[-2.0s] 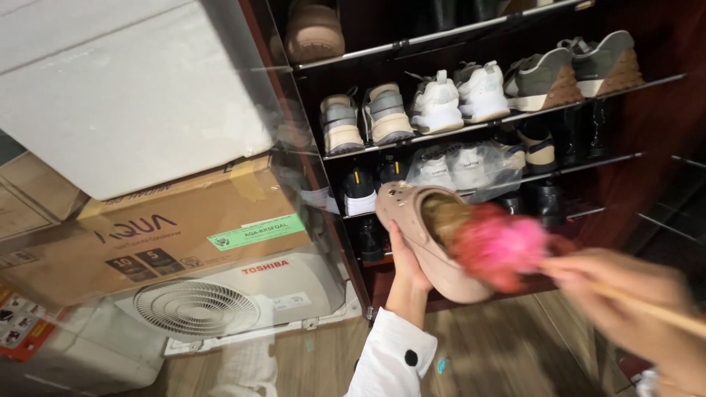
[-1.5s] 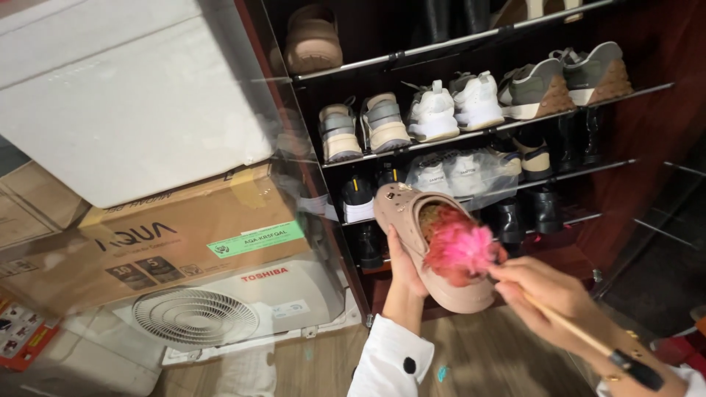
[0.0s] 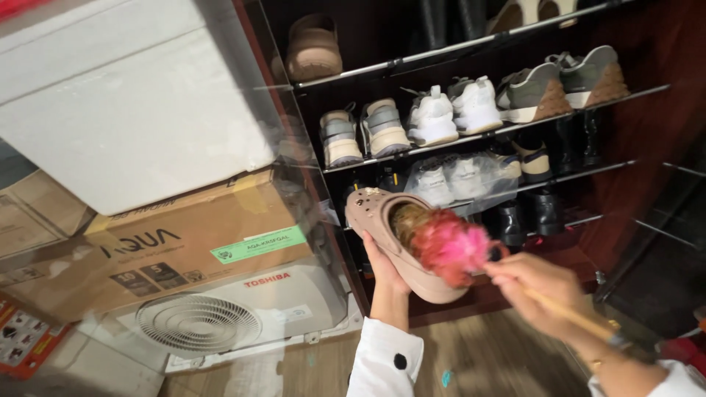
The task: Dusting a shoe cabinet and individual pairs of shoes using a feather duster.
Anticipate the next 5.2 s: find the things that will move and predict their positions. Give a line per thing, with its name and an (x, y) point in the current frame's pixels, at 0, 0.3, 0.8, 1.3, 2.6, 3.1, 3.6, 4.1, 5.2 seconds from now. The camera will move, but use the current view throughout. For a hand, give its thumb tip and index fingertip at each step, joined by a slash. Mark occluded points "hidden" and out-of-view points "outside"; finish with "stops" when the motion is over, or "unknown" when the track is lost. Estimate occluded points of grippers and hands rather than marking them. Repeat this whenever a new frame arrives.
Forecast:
multicolored feather duster: (450, 246) (462, 248) (520, 272) (484, 272) (471, 251) (509, 274) (516, 285) (527, 281) (485, 255)
beige clog with charms: (395, 243) (395, 243) (395, 243) (400, 242) (406, 222) (420, 223) (429, 229) (430, 225) (436, 221)
left hand: (363, 232)/(396, 210) (362, 234)/(393, 213) (359, 234)/(387, 214) (365, 233)/(400, 213) (373, 214)/(407, 196) (389, 216)/(420, 198) (394, 222)/(436, 203) (397, 222)/(436, 202) (401, 218)/(438, 199)
right hand: (500, 278)/(490, 271) (514, 280)/(505, 270) (619, 283)/(601, 286) (546, 304)/(535, 298) (533, 294)/(524, 283) (581, 317)/(565, 313) (597, 335)/(582, 331) (611, 341)/(592, 333) (553, 307)/(536, 295)

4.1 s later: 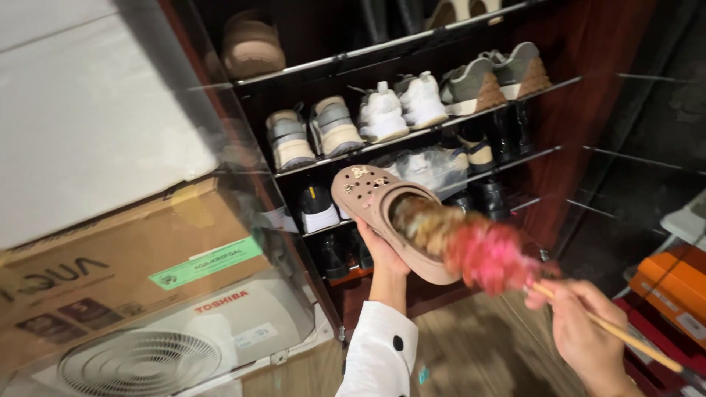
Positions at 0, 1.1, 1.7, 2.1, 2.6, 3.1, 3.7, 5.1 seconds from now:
multicolored feather duster: (483, 254) (443, 236) (481, 244) (464, 253) (485, 264) (478, 270) (436, 242) (483, 207)
beige clog with charms: (388, 215) (394, 211) (365, 212) (381, 213) (377, 213) (368, 216) (404, 217) (400, 208)
left hand: (356, 216)/(392, 192) (360, 212)/(393, 189) (334, 210)/(364, 190) (350, 205)/(383, 187) (343, 215)/(371, 194) (335, 211)/(363, 192) (368, 201)/(403, 187) (380, 205)/(376, 193)
right hand: (559, 295)/(543, 290) (508, 274)/(492, 266) (555, 274)/(541, 265) (522, 291)/(512, 281) (573, 290)/(557, 287) (551, 313)/(537, 314) (470, 287)/(468, 274) (518, 273)/(514, 267)

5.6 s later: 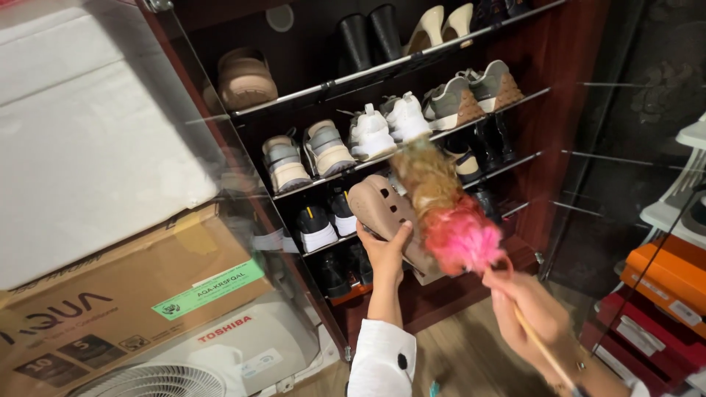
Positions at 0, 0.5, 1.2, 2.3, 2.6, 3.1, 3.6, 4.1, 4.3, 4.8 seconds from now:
multicolored feather duster: (457, 229) (422, 257) (452, 252) (451, 215) (456, 216) (438, 250) (469, 220) (409, 260) (428, 250) (459, 210)
beige clog with charms: (392, 221) (365, 227) (391, 254) (403, 261) (401, 255) (380, 243) (392, 240) (407, 225) (377, 231) (381, 236)
left hand: (407, 224)/(359, 215) (358, 234)/(371, 213) (351, 230)/(381, 223) (364, 235)/(404, 226) (360, 233)/(396, 220) (334, 238)/(357, 216) (354, 236)/(375, 213) (361, 235)/(382, 219) (364, 235)/(380, 221) (348, 248)/(357, 224)
right hand: (496, 287)/(492, 277) (497, 329)/(471, 300) (523, 285)/(515, 274) (504, 263)/(498, 261) (508, 271)/(497, 272) (488, 313)/(481, 319) (509, 291)/(502, 278) (472, 299)/(470, 293) (480, 301)/(472, 291) (508, 279)/(497, 271)

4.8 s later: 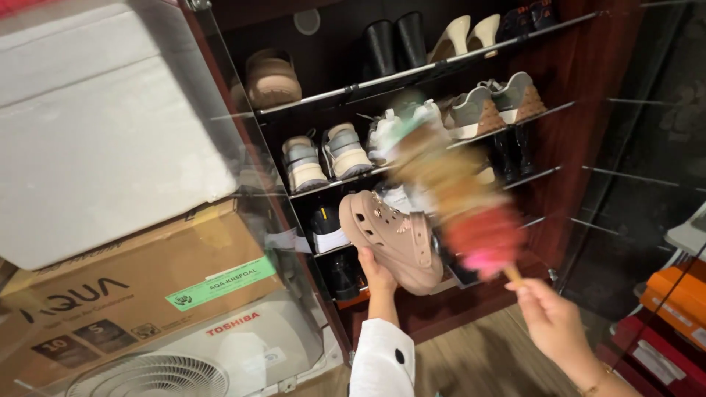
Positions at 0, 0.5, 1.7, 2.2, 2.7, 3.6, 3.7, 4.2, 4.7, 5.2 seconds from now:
multicolored feather duster: (474, 221) (468, 246) (458, 260) (510, 289) (537, 270) (472, 323) (478, 321) (406, 271) (372, 267) (380, 267)
beige clog with charms: (394, 240) (393, 253) (406, 247) (376, 238) (377, 240) (409, 249) (412, 249) (414, 218) (365, 53) (339, 58)
left hand: (361, 250)/(371, 227) (348, 243)/(374, 221) (365, 246)/(386, 224) (355, 252)/(346, 221) (344, 238)/(353, 217) (353, 252)/(377, 219) (356, 252)/(380, 220) (333, 245)/(362, 222) (319, 242)/(346, 231) (329, 241)/(353, 234)
right hand: (520, 294)/(509, 285) (522, 302)/(515, 302) (515, 309)/(512, 299) (577, 334)/(575, 324) (573, 336)/(577, 331) (470, 332)/(498, 261) (454, 333)/(491, 256) (449, 274)/(496, 214) (358, 94)/(406, 27) (320, 85)/(358, 21)

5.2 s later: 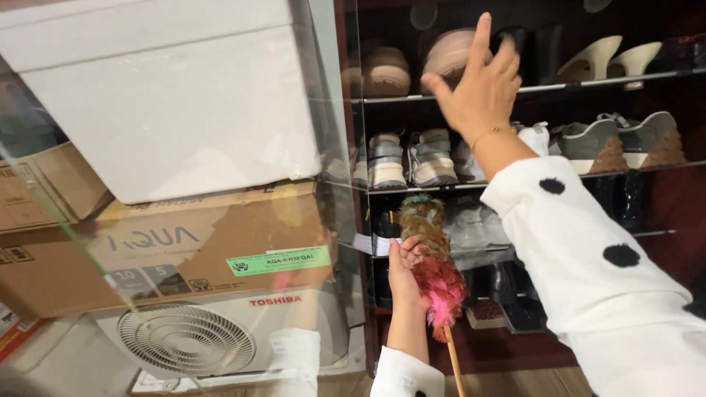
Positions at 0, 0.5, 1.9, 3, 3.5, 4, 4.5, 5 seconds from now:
multicolored feather duster: (438, 281) (429, 281) (511, 214) (616, 183) (623, 180) (641, 172) (570, 209) (597, 195)
beige clog with charms: (450, 58) (435, 71) stops
black slide sandal: (515, 46) (515, 46) (515, 46) (472, 53) (494, 26) (528, 40) (463, 202) (570, 245)
left hand: (391, 241)/(417, 240) (382, 242)/(409, 239) (478, 187)/(492, 192) (474, 77)/(437, 38) (498, 45)/(460, 7) (509, 89)/(484, 38) (456, 254)/(437, 235) (526, 320)/(544, 307)
right hand: (426, 83)/(488, 21) (405, 121)/(433, 54) (562, 316)/(546, 304) (657, 282)/(643, 268) (659, 279)/(644, 265) (670, 279)/(660, 260) (648, 295)/(639, 280) (569, 326)/(571, 289)

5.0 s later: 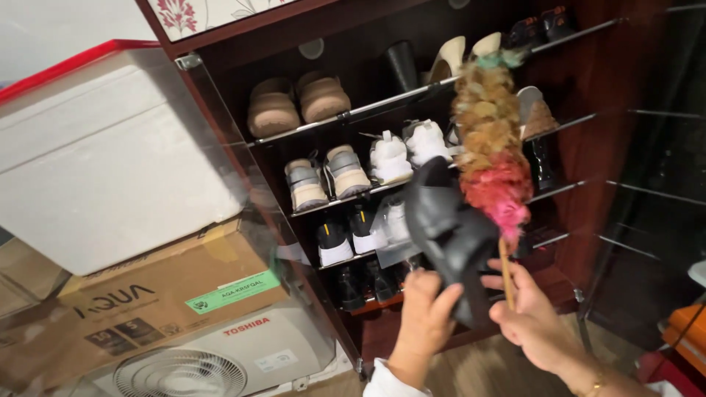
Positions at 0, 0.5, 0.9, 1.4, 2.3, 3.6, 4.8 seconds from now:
multicolored feather duster: (495, 176) (512, 191) (463, 217) (496, 264) (491, 285) (474, 282) (497, 276)
black slide sandal: (450, 237) (471, 256) (439, 280) (344, 259) (389, 265) (395, 261) (427, 252)
left hand: (455, 303)/(454, 292) (450, 293)/(418, 250) (383, 271)/(415, 247) (314, 287)/(334, 245) (344, 282)/(370, 245) (352, 273)/(377, 243) (380, 268)/(403, 240)
right hand: (490, 301)/(494, 265) (493, 316)/(514, 261) (485, 332)/(491, 281) (575, 270)/(570, 264) (565, 308)/(567, 303) (531, 307)/(532, 310) (563, 307)/(561, 304)

